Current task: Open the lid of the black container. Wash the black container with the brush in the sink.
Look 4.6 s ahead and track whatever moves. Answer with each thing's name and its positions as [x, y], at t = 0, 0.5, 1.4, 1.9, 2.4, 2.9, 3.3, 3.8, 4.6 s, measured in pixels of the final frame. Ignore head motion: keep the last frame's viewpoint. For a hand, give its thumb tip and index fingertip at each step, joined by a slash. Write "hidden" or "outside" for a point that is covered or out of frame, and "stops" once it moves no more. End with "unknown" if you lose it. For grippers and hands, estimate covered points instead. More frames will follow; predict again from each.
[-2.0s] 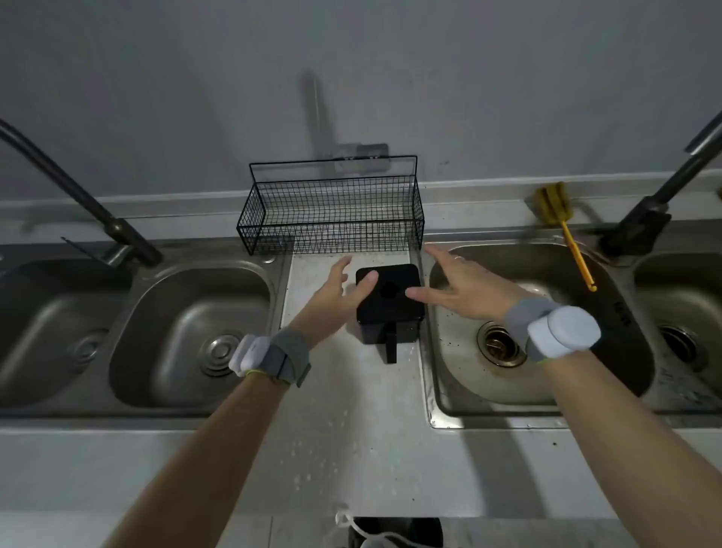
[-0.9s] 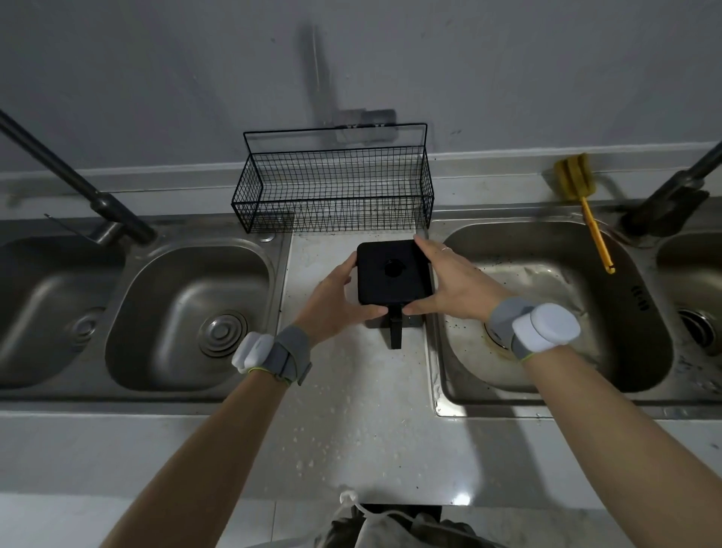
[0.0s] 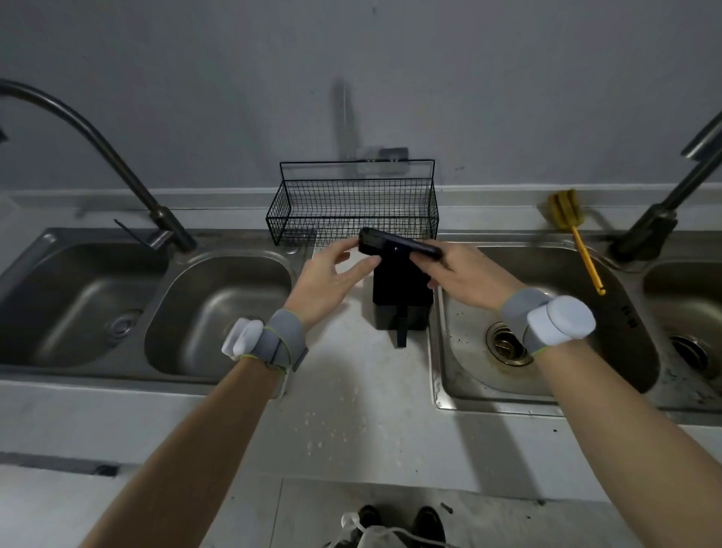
black square lid with center hole: [399, 243] [382, 298] [381, 383] [387, 385] [387, 384] [390, 390] stops
black square container with handle: [400, 296] [400, 296] [400, 296] [400, 296] [400, 296] [400, 296] [403, 286] [406, 273] [479, 281]
left hand: [373, 256]/[362, 239] [356, 289]/[352, 279] [355, 373]/[351, 368] [362, 380]/[356, 369] [366, 369]/[357, 359] [371, 274]/[365, 284] [378, 278]/[372, 278] [379, 272]/[385, 264] [460, 262]/[445, 270]
right hand: [412, 254]/[406, 262] [402, 296]/[410, 307] [412, 369]/[421, 394] [417, 372]/[427, 391] [415, 364]/[430, 385] [435, 278]/[440, 286] [424, 278]/[430, 287] [437, 272]/[436, 280] [522, 275]/[516, 296]

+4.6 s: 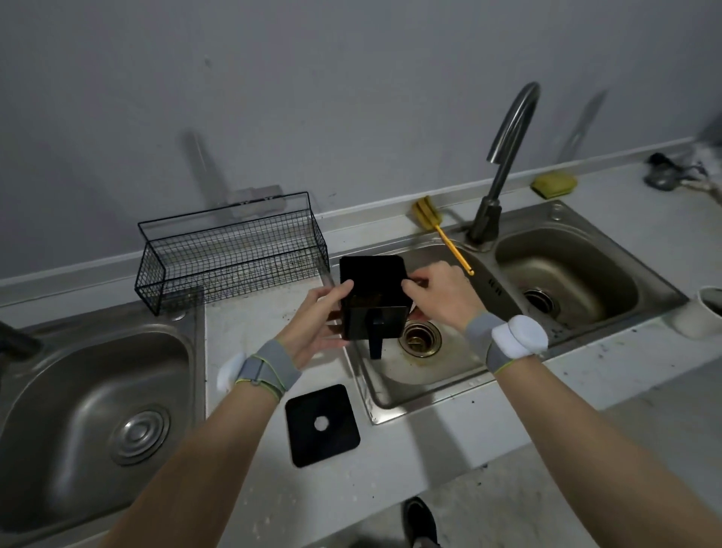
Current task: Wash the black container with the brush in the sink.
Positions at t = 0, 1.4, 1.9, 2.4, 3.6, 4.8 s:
black square container with handle: [375, 297] [424, 266] [426, 264] [452, 263] [462, 253] [473, 251]
yellow sponge brush: [441, 232] [440, 230] [438, 228] [445, 215] [465, 200] [505, 202]
left hand: [354, 282]/[345, 292] [412, 261]/[398, 269] [415, 258]/[400, 264] [436, 256]/[419, 256] [453, 243]/[430, 253] [466, 244]/[442, 248]
right hand: [408, 279]/[409, 299] [456, 258]/[461, 261] [458, 254]/[458, 256] [470, 228]/[470, 237] [497, 213]/[495, 223] [535, 214]/[530, 220]

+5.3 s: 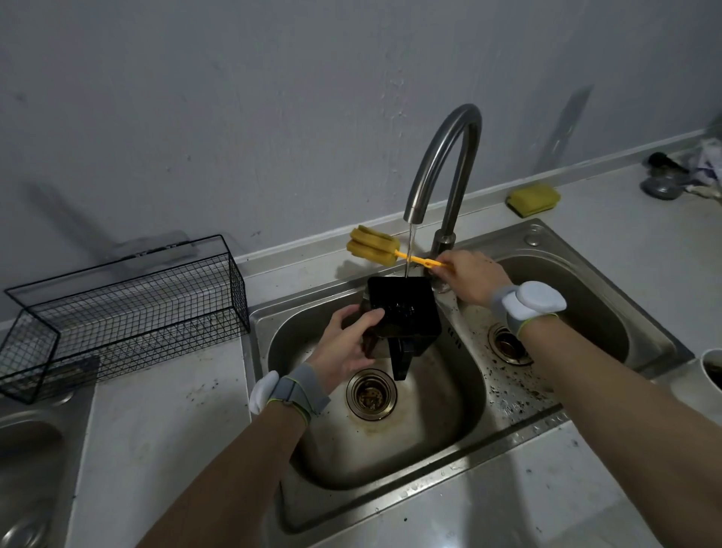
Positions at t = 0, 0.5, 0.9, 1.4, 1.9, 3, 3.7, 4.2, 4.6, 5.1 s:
black square container with handle: [402, 314] [403, 314] [396, 316] [397, 335] [384, 316] [377, 325] [361, 316] [354, 307] [372, 323] [400, 317]
yellow sponge brush: [400, 255] [401, 257] [425, 250] [435, 322] [403, 335] [389, 316] [389, 320] [391, 325] [392, 345] [419, 310]
left hand: [382, 315]/[365, 306] [384, 313]/[365, 305] [379, 316]/[360, 308] [383, 329]/[365, 317] [387, 322]/[356, 289] [383, 326]/[356, 292] [374, 335]/[352, 281] [365, 342]/[354, 277] [385, 336]/[361, 284] [393, 317]/[372, 298]
right hand: [434, 266]/[432, 271] [435, 268]/[434, 272] [466, 267]/[466, 277] [476, 328]/[464, 332] [426, 333]/[414, 332] [407, 317]/[399, 315] [406, 319]/[400, 317] [400, 324]/[395, 322] [417, 349]/[416, 358] [439, 311]/[431, 303]

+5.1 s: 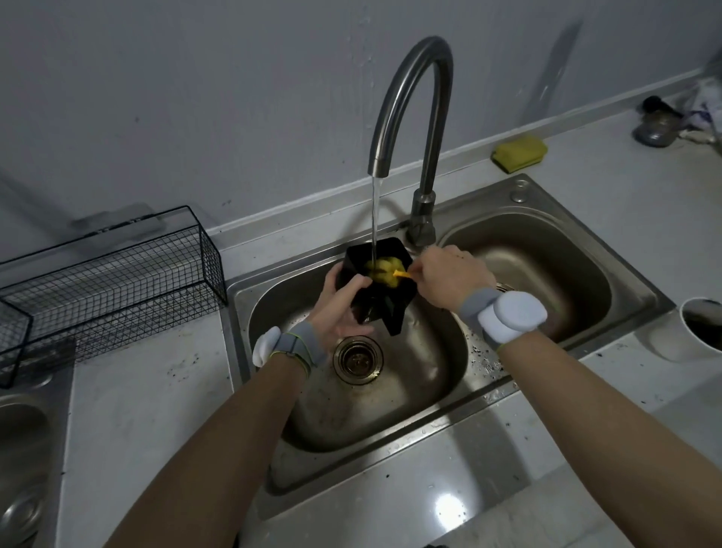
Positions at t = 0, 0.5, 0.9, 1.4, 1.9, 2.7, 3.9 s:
black square container with handle: [379, 282] [385, 281] [386, 291] [414, 291] [389, 279] [357, 290] [336, 300]
yellow sponge brush: [397, 273] [399, 298] [409, 284] [410, 272] [411, 291] [389, 294] [340, 294]
left hand: [371, 283]/[351, 264] [375, 271]/[361, 261] [374, 284]/[359, 278] [394, 276]/[399, 286] [372, 272]/[359, 270] [357, 281]/[340, 262] [336, 295]/[318, 273]
right hand: [417, 274]/[410, 266] [418, 289]/[408, 295] [432, 273]/[430, 270] [435, 256]/[429, 254] [440, 280]/[436, 281] [408, 293]/[399, 294] [354, 294]/[349, 295]

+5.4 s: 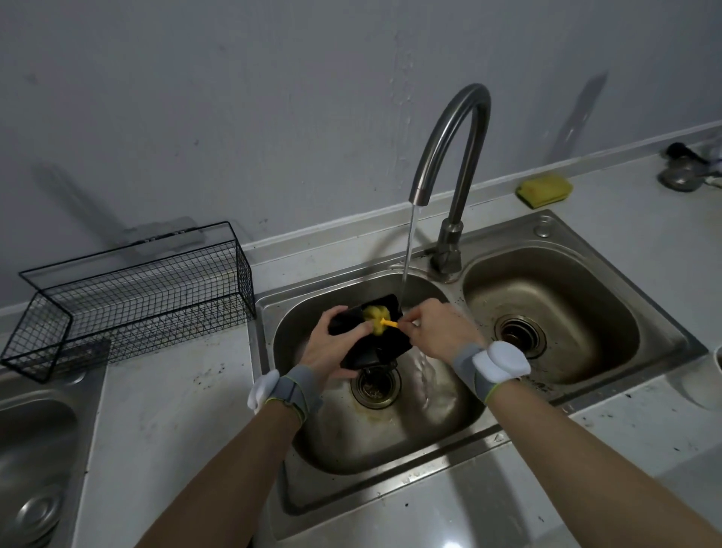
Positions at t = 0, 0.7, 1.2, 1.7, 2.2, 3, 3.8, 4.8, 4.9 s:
black square container with handle: [368, 333] [366, 336] [393, 324] [426, 316] [432, 315] [389, 320] [319, 291] [267, 361] [259, 368]
yellow sponge brush: [386, 322] [391, 339] [413, 333] [425, 309] [444, 294] [407, 337] [409, 319] [348, 316] [334, 322]
left hand: [373, 323]/[353, 306] [370, 328]/[350, 312] [389, 316]/[371, 305] [414, 303]/[416, 310] [412, 301]/[417, 317] [388, 315]/[366, 292] [338, 323]/[314, 275] [237, 349]/[217, 344] [223, 358]/[219, 359]
right hand: [401, 323]/[396, 325] [407, 337]/[405, 339] [433, 328]/[429, 336] [448, 303]/[438, 309] [466, 290]/[463, 294] [425, 333]/[422, 339] [431, 329]/[430, 327] [331, 357]/[343, 350] [317, 364]/[330, 353]

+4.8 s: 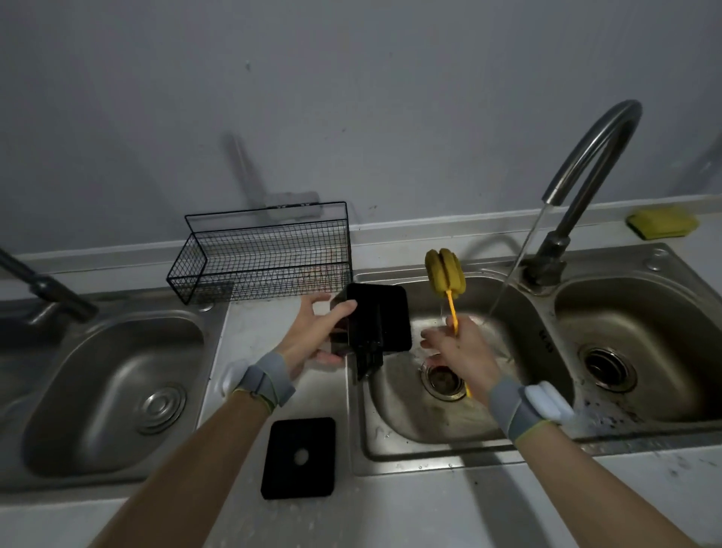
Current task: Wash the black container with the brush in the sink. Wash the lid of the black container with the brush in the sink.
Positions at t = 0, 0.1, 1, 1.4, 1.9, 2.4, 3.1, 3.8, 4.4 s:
black square lid with center hole: [300, 458] [300, 458] [300, 458] [300, 458] [293, 461] [346, 446] [451, 366] [505, 311] [486, 300]
black square container with handle: [372, 321] [365, 325] [310, 355] stops
yellow sponge brush: [450, 298] [436, 300] [368, 329] [377, 361] [363, 393] [412, 375] [495, 329] [536, 321] [528, 332]
left hand: [355, 303]/[332, 298] [344, 307]/[331, 311] [275, 334]/[294, 358] [259, 369]/[270, 381] [272, 431]/[273, 426] [315, 434]/[321, 424] [426, 355]/[426, 353] [483, 302]/[470, 299] [461, 293]/[451, 291]
right hand: [427, 332]/[441, 327] [413, 335]/[428, 327] [349, 365]/[360, 356] [352, 397]/[366, 392] [341, 433]/[355, 428] [394, 414]/[409, 405] [482, 341]/[481, 355] [544, 337]/[531, 348] [539, 349]/[526, 359]

